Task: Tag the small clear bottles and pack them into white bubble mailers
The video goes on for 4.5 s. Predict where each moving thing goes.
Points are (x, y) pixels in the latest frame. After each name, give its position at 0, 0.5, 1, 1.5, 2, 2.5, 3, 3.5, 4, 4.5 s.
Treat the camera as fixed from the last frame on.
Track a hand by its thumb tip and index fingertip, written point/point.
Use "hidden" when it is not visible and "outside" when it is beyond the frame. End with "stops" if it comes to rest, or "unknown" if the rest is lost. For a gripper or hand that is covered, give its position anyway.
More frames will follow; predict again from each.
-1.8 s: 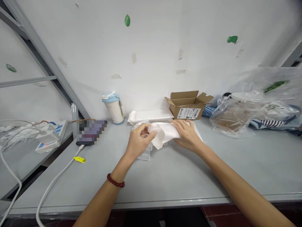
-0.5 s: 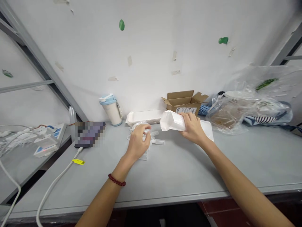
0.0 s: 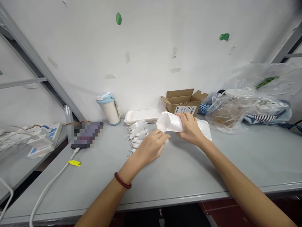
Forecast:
white bubble mailer: (184, 126) (180, 130) (176, 133) (180, 133) (171, 140) (159, 128) (151, 127) (183, 131) (205, 137) (193, 129)
small clear bottle: (166, 141) (152, 125) hidden hidden hidden hidden hidden hidden hidden hidden
left hand: (162, 143)/(168, 141) (150, 126)/(147, 119) (158, 134)/(161, 132) (158, 135)/(152, 125) (155, 141)/(149, 142) (151, 129)/(151, 136) (152, 129)/(154, 128) (158, 135)/(161, 129) (167, 130)/(166, 134) (161, 126)/(162, 125)
right hand: (177, 130)/(174, 116) (172, 134)/(169, 119) (169, 137)/(164, 124) (168, 138)/(163, 124) (167, 145)/(156, 132) (165, 138)/(156, 131) (167, 133)/(159, 133) (168, 128)/(166, 132) (170, 122)/(170, 121) (181, 132)/(176, 127)

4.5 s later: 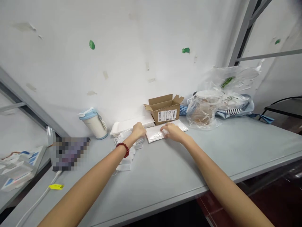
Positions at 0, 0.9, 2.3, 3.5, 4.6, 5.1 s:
white bubble mailer: (167, 131) (154, 129) stops
white bubble mailer: (131, 125) (128, 119) (143, 129) (164, 131) stops
left hand: (145, 131)/(146, 131) (128, 119)/(131, 119) (120, 135)/(120, 130) (131, 142)/(131, 144) (125, 140)/(127, 141) (127, 144)/(129, 148)
right hand: (166, 135)/(161, 131) (156, 136)/(150, 134) (152, 135)/(142, 128) (152, 135)/(150, 125) (152, 135)/(149, 126) (152, 137)/(148, 128)

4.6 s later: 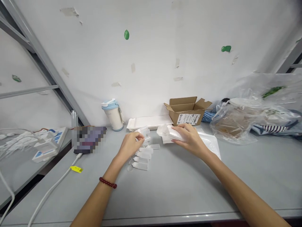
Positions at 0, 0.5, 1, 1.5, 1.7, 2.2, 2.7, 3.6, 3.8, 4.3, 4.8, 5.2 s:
white bubble mailer: (190, 138) (189, 140) (190, 140) (188, 146) (187, 143) (187, 144) (187, 144) (183, 145) (180, 147) (168, 150) (178, 139) (183, 139)
small clear bottle: hidden hidden hidden hidden hidden (144, 133) (143, 134) (151, 136) hidden hidden hidden hidden
left hand: (144, 139)/(146, 140) (145, 144)/(146, 147) (140, 130)/(141, 132) (158, 140)/(161, 142) (148, 135)/(150, 137) (137, 152)/(136, 151) (135, 140)/(134, 141) (149, 138)/(147, 136) (155, 144)/(154, 140) (156, 146)/(152, 147) (152, 135)/(154, 136) (158, 147)/(164, 140)
right hand: (173, 139)/(170, 129) (172, 141)/(169, 131) (173, 141)/(171, 131) (168, 146)/(164, 138) (169, 145)/(166, 137) (169, 145)/(167, 135) (169, 145)/(167, 136) (167, 147)/(164, 138) (166, 150)/(162, 140) (165, 151)/(155, 142) (173, 143)/(162, 132) (170, 141)/(167, 138)

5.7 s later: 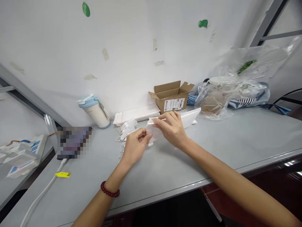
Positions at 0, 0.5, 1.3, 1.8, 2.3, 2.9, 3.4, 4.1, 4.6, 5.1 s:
white bubble mailer: (174, 124) (185, 136) (182, 136) (181, 138) (182, 137) (182, 138) (182, 135) (180, 135) stops
left hand: (152, 134)/(152, 136) (160, 146)/(155, 133) (165, 149)/(166, 149) (174, 158)/(168, 175) (167, 154)/(170, 148) (168, 151)/(173, 144) (168, 147)/(172, 144) (162, 137)/(163, 136) (140, 116)/(140, 115) (138, 112)/(140, 113)
right hand: (155, 122)/(155, 123) (160, 129)/(161, 131) (160, 127)/(162, 129) (159, 132)/(160, 134) (157, 133)/(159, 133) (163, 127)/(162, 121) stops

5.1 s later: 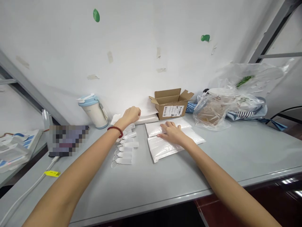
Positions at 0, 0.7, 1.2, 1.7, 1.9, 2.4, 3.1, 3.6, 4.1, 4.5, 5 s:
white bubble mailer: (137, 115) (134, 112) (133, 115) (142, 118) (142, 119) (149, 131) (156, 133) (164, 131) (167, 132) (170, 131) (163, 134)
small clear bottle: hidden hidden hidden hidden hidden hidden hidden (128, 126) (128, 127) (121, 120) (139, 127)
left hand: (136, 115)/(138, 117) (137, 132)/(142, 126) (135, 133)/(141, 123) (134, 130)/(138, 122) (114, 118)/(110, 110) (130, 127)/(133, 126) (141, 135)/(143, 138) (115, 128)/(117, 128) (120, 128)/(121, 129) (113, 122)/(115, 123) (132, 128)/(135, 127)
right hand: (158, 134)/(160, 127) (152, 129)/(154, 117) (154, 135)/(145, 123) (163, 129)/(150, 118) (161, 130)/(145, 120) (155, 137)/(137, 127) (151, 139)/(146, 120) (158, 134)/(152, 119) (158, 134)/(153, 119) (158, 134)/(154, 119) (153, 135)/(149, 121)

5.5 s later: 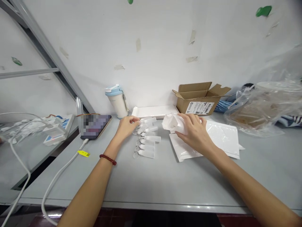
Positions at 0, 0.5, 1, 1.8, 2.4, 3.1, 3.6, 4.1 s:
white bubble mailer: (201, 132) (204, 134) (204, 134) (199, 134) (195, 137) (178, 131) (179, 133) (179, 134)
small clear bottle: (150, 121) (150, 121) (148, 112) (170, 124) hidden hidden hidden hidden
left hand: (140, 122)/(140, 121) (141, 122)/(142, 121) (140, 116)/(141, 116) (164, 126)/(165, 125) (170, 134)/(166, 136) (163, 125)/(162, 123) (165, 137)/(165, 125) (166, 132)/(163, 136)
right hand: (178, 129)/(177, 115) (179, 129)/(177, 116) (179, 129)/(178, 116) (174, 134)/(173, 121) (172, 140)/(169, 122) (178, 136)/(174, 118) (183, 136)/(172, 119) (182, 137)/(169, 122)

